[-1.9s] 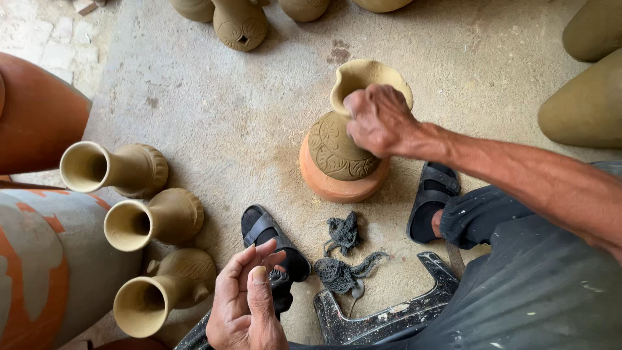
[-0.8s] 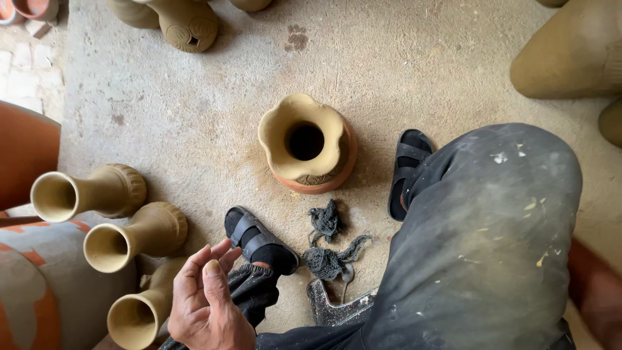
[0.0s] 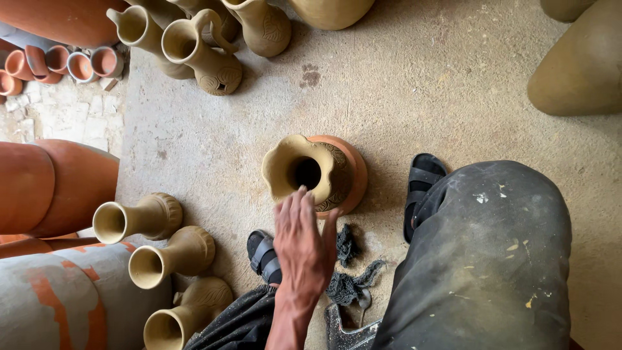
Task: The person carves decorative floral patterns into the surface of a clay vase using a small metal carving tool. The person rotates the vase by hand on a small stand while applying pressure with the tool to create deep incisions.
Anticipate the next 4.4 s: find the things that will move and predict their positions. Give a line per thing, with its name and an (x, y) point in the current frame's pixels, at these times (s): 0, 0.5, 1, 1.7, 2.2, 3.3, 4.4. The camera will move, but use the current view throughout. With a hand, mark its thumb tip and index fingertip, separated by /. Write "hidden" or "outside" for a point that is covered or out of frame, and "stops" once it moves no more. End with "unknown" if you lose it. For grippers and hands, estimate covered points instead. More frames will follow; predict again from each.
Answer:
carved clay vase with wavy rim: (307, 173) (295, 173) (281, 185) (257, 205) (274, 189) (270, 191) (269, 192)
pointed metal carving tool: hidden hidden hidden (507, 117) (380, 140) (351, 203) (336, 213)
left hand: (337, 213)/(309, 195) (313, 182)/(301, 187) (267, 204)/(261, 195) (241, 229)/(236, 225) (252, 211)/(256, 210) (249, 212)/(252, 210) (249, 211)/(251, 212)
right hand: (468, 121)/(476, 130) (458, 136)/(467, 145) (452, 144)/(462, 155) (491, 116)/(503, 128) (352, 141)/(340, 127) (315, 190)/(314, 179) (304, 207)/(311, 199)

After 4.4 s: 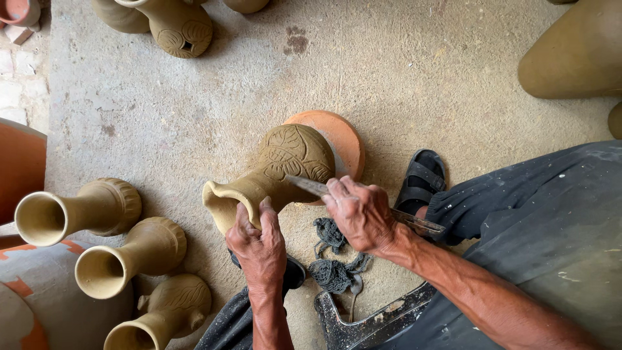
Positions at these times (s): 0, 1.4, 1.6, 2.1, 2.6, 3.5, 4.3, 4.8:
carved clay vase with wavy rim: (273, 177) (272, 177) (272, 177) (271, 179) (273, 184) (272, 184) (258, 183) (255, 179)
pointed metal carving tool: (365, 203) (384, 171) (380, 174) (388, 176) (379, 169) (387, 165) (369, 174) (363, 166)
left hand: (265, 202)/(266, 203) (267, 207)/(268, 203) (267, 207)/(268, 202) (264, 207)/(266, 207) (264, 209)/(259, 205) (260, 209)/(257, 205) (226, 207)/(229, 205) (219, 202)/(223, 196)
right hand: (328, 196)/(334, 187) (338, 165)/(344, 164) (336, 168)/(346, 173) (344, 164)/(352, 166) (342, 159)/(342, 145) (344, 159)/(350, 153) (333, 167)/(330, 162) (326, 166)/(332, 165)

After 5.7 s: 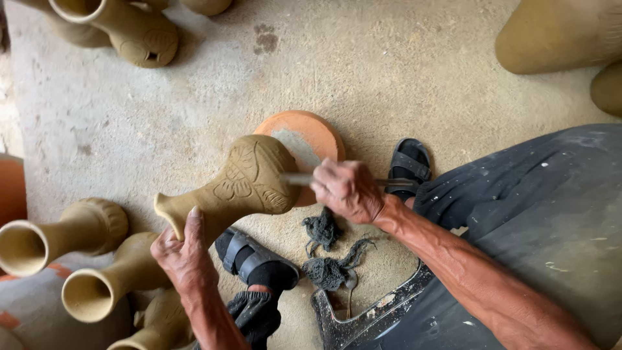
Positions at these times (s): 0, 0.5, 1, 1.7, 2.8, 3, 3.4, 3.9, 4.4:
carved clay vase with wavy rim: (230, 190) (246, 191) (259, 198) stops
pointed metal carving tool: (350, 181) (336, 180) (375, 179) (377, 188) (369, 192) (364, 198) (333, 219) (329, 221) (326, 225)
left hand: (194, 212)/(199, 209) (217, 213)/(223, 218) (246, 237)/(251, 221) (264, 231)/(259, 227) (255, 230)/(252, 227) (256, 231)/(255, 230) (254, 230)/(254, 231) (251, 231)/(255, 236) (250, 233)/(255, 240)
right hand: (314, 185)/(327, 189) (311, 168)/(307, 155) (328, 165)/(334, 168) (317, 178)/(324, 173) (314, 191)/(318, 174) (304, 197)/(311, 185) (283, 229)/(294, 220) (279, 224)/(269, 213) (280, 221)/(283, 216)

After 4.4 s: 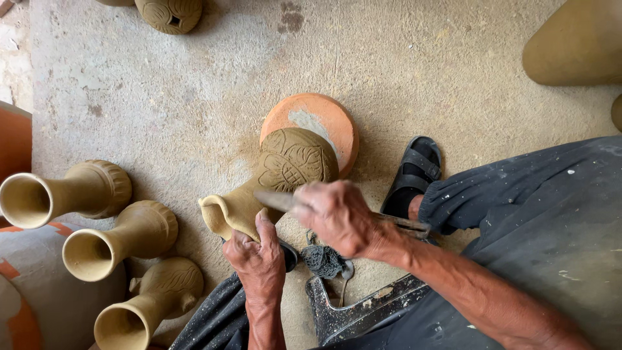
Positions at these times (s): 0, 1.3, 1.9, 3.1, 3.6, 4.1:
pointed metal carving tool: (342, 214) (375, 184) (369, 182) (364, 191) (358, 212) (369, 210)
left hand: (263, 213)/(267, 220) (266, 209)/(264, 208) (258, 204)/(260, 207) (246, 202)/(258, 205) (244, 201)/(251, 198) (256, 202)/(264, 206)
right hand: (297, 203)/(299, 199) (315, 188)/(324, 180) (316, 188)/(324, 183) (324, 183)/(331, 183) (318, 204)/(324, 197) (316, 201)/(327, 195)

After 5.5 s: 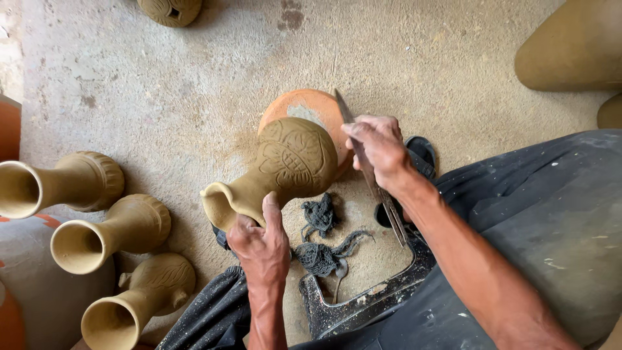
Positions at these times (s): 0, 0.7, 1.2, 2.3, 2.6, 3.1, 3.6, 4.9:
carved clay vase with wavy rim: (274, 173) (274, 170) (270, 169) (264, 171) (265, 171) (266, 176) (265, 173) (246, 176)
pointed metal carving tool: (369, 168) (351, 170) (385, 176) (377, 177) (361, 169) (362, 174) (373, 176) (353, 179)
left hand: (263, 198)/(265, 197) (265, 202)/(255, 194) (267, 200)/(263, 191) (268, 198)/(257, 182) (261, 203)/(258, 189) (229, 192)/(236, 194) (226, 191)/(229, 190) (200, 192)/(205, 189)
right hand: (346, 129)/(345, 143) (333, 133)/(331, 148) (337, 151)/(348, 159) (332, 161)/(338, 158) (343, 135)/(344, 150) (341, 157)/(335, 164) (334, 156)/(339, 169) (318, 168)/(310, 159)

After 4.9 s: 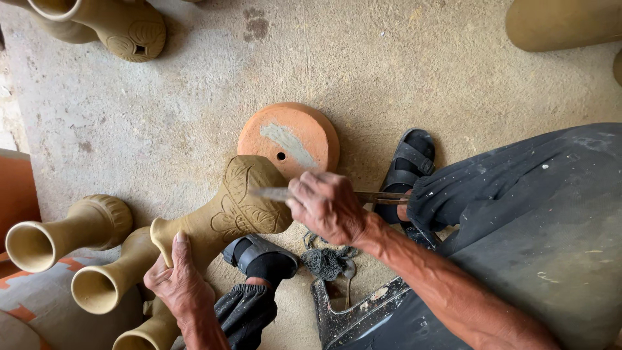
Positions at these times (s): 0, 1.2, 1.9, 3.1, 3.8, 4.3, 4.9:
carved clay vase with wavy rim: (225, 209) (238, 220) (236, 217) (240, 222) (242, 223) stops
pointed metal carving tool: (330, 195) (362, 186) (350, 189) (373, 202) (369, 215) (372, 208) (375, 198)
left hand: (180, 236)/(187, 230) (205, 243)/(206, 236) (203, 245)/(202, 236) (230, 245)/(238, 254) (238, 244)/(245, 252) (244, 243)/(248, 257) (248, 245)/(251, 262)
right hand: (292, 191)/(284, 182) (311, 187)/(320, 180) (303, 198)/(307, 181) (319, 199)/(330, 186) (313, 215)/(319, 189) (318, 210)/(325, 194) (318, 194)/(332, 186)

